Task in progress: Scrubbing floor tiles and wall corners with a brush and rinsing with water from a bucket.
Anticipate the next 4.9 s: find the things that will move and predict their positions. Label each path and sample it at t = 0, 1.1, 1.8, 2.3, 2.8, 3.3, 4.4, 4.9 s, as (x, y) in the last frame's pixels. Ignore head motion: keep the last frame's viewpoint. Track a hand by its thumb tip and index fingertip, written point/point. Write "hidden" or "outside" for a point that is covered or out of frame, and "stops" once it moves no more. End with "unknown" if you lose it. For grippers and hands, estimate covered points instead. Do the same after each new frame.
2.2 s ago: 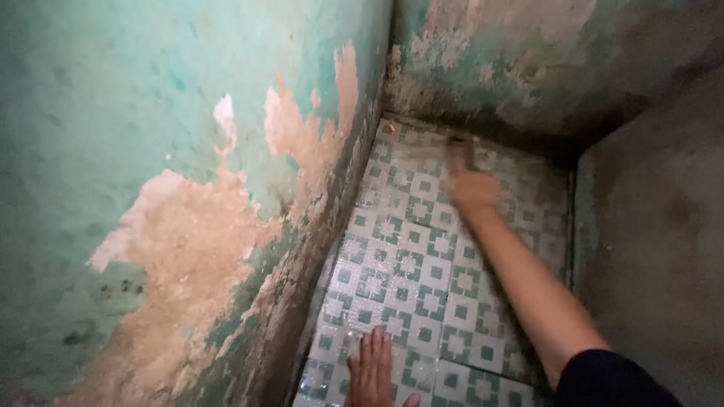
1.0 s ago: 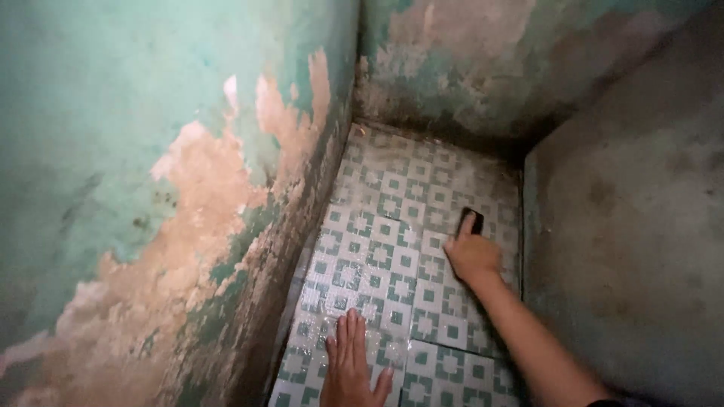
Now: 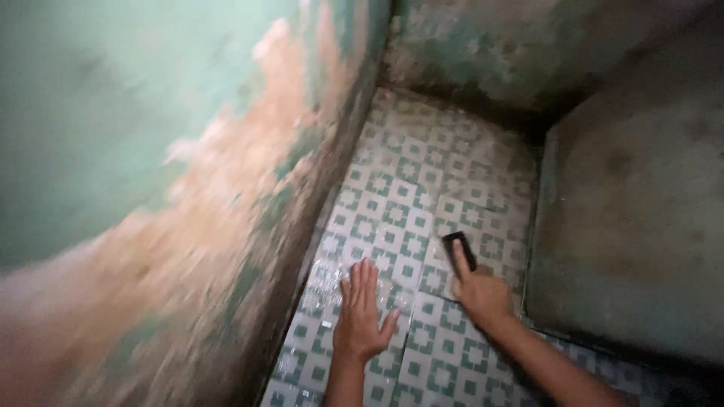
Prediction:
small black scrub brush: (459, 254) (333, 305) outside outside outside outside outside outside
left hand: (395, 309)/(373, 266) outside outside outside outside outside outside outside
right hand: (448, 281)/(457, 243) (367, 301)/(337, 307) outside outside outside outside outside outside

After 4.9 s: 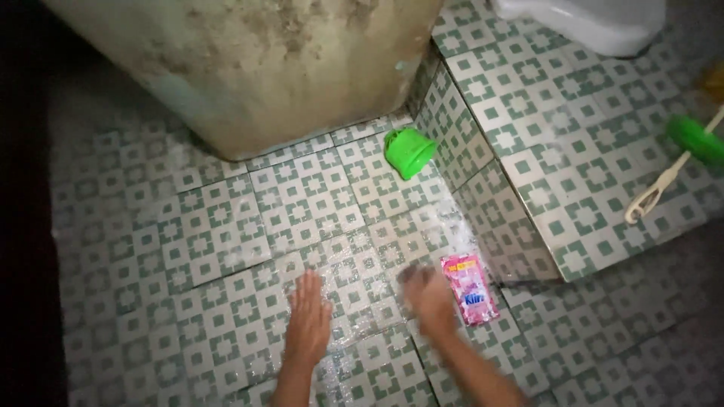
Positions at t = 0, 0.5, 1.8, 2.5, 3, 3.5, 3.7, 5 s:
small black scrub brush: (412, 278) (476, 314) (515, 363) (420, 301) (420, 314) (413, 308) (414, 313) (418, 342)
left hand: (323, 300)/(312, 272) (374, 327)/(370, 295) (484, 350)/(490, 319) (356, 365)/(343, 333) outside/(378, 390) outside outside unknown
right hand: (397, 288)/(401, 281) (464, 320)/(469, 308) (514, 364)/(520, 349) (410, 317)/(416, 303) (413, 333)/(418, 327) (402, 313)/(416, 300) (406, 318)/(409, 304) (409, 341)/(408, 328)

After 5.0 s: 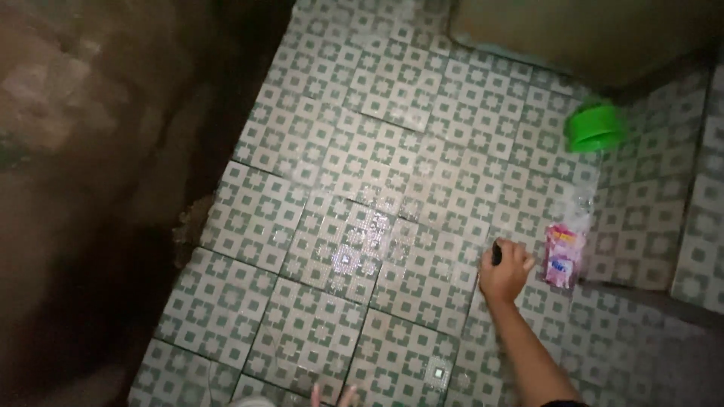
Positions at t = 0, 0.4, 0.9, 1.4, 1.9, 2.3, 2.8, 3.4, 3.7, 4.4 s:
small black scrub brush: (497, 254) (496, 253) (482, 252) (451, 256) (396, 248) (395, 250) (357, 317) (367, 300) (378, 237) (360, 260)
right hand: (490, 249)/(497, 240) (492, 248)/(497, 242) (477, 256)/(481, 252) (441, 258)/(444, 250) (394, 256)/(392, 250) (394, 252)/(391, 246) (358, 309)/(362, 292) (360, 295)/(357, 285) (373, 236)/(373, 230) (351, 260)/(352, 267)

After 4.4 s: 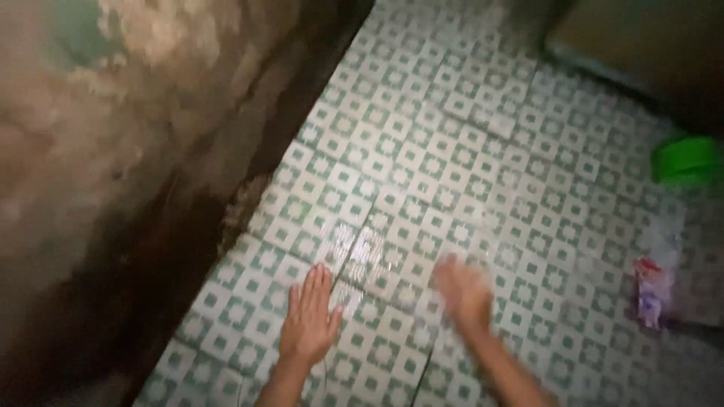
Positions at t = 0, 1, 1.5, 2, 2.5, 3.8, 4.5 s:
small black scrub brush: (448, 272) (458, 268) (370, 263) (369, 254) (305, 204) (224, 279) outside
left hand: (340, 304)/(325, 270) (336, 312)/(317, 277) (337, 318)/(318, 281) (299, 321)/(276, 293) (277, 326)/(247, 300) (244, 348)/(214, 326) outside
right hand: (439, 272)/(435, 281) (450, 270)/(450, 257) (368, 250)/(375, 251) (355, 261)/(350, 248) (294, 201)/(294, 212) (216, 294)/(211, 269) outside

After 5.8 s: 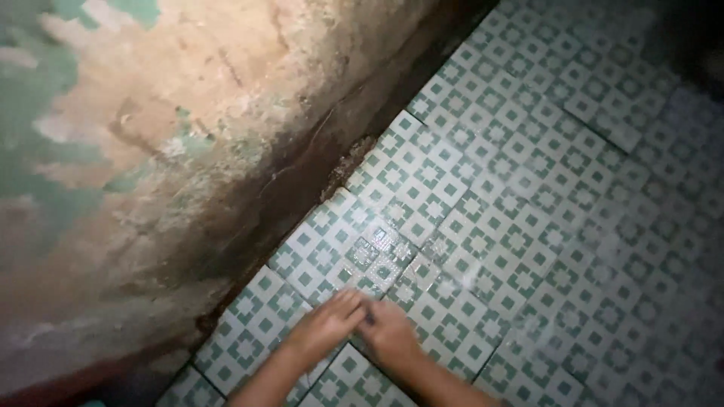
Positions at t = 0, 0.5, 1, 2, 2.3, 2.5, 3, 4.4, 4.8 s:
small black scrub brush: (368, 313) (412, 273) (454, 217) (403, 357) (421, 254) (417, 231) (405, 238) (449, 355) (510, 230)
left hand: (348, 321)/(367, 308) (392, 281)/(415, 271) (451, 210)/(461, 217) (371, 359)/(395, 334) (392, 265)/(409, 254) (390, 245)/(408, 231) (376, 253)/(399, 230) (418, 346)/(441, 328) (485, 230)/(504, 223)
right hand: (357, 326)/(358, 324) (398, 275)/(401, 271) (432, 218)/(435, 223) (394, 367)/(396, 342) (408, 266)/(408, 253) (405, 250)/(399, 235) (406, 258)/(394, 247) (469, 346)/(460, 344) (507, 245)/(495, 237)

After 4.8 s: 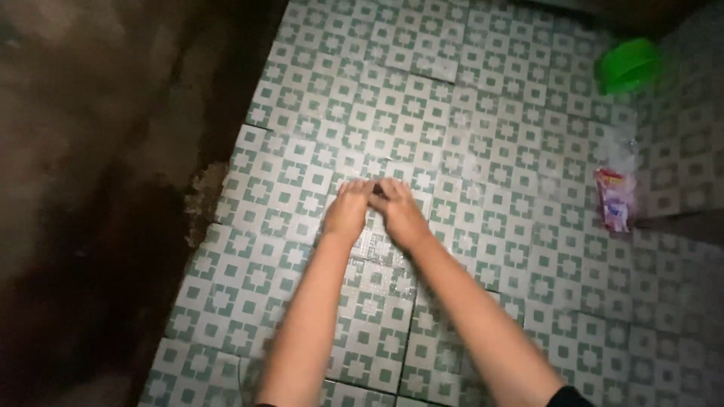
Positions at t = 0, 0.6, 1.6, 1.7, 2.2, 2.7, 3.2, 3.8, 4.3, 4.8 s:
small black scrub brush: (377, 190) (443, 208) (516, 192) (540, 201) (546, 379) (565, 333) (592, 286) (689, 363) (614, 290) outside
left hand: (360, 200)/(373, 186) (424, 220)/(433, 208) (490, 203)/(502, 193) (517, 205)/(527, 191) (525, 373)/(539, 363) (568, 326)/(564, 329) (565, 287)/(580, 280) (658, 367)/(687, 362) (564, 291)/(591, 277) (709, 358)/outside
right hand: (375, 206)/(364, 203) (442, 215)/(439, 204) (515, 209)/(501, 198) (538, 214)/(521, 200) (554, 391)/(533, 364) (553, 355)/(541, 330) (588, 304)/(579, 290) (672, 376)/(676, 355) (663, 293)/(637, 284) outside

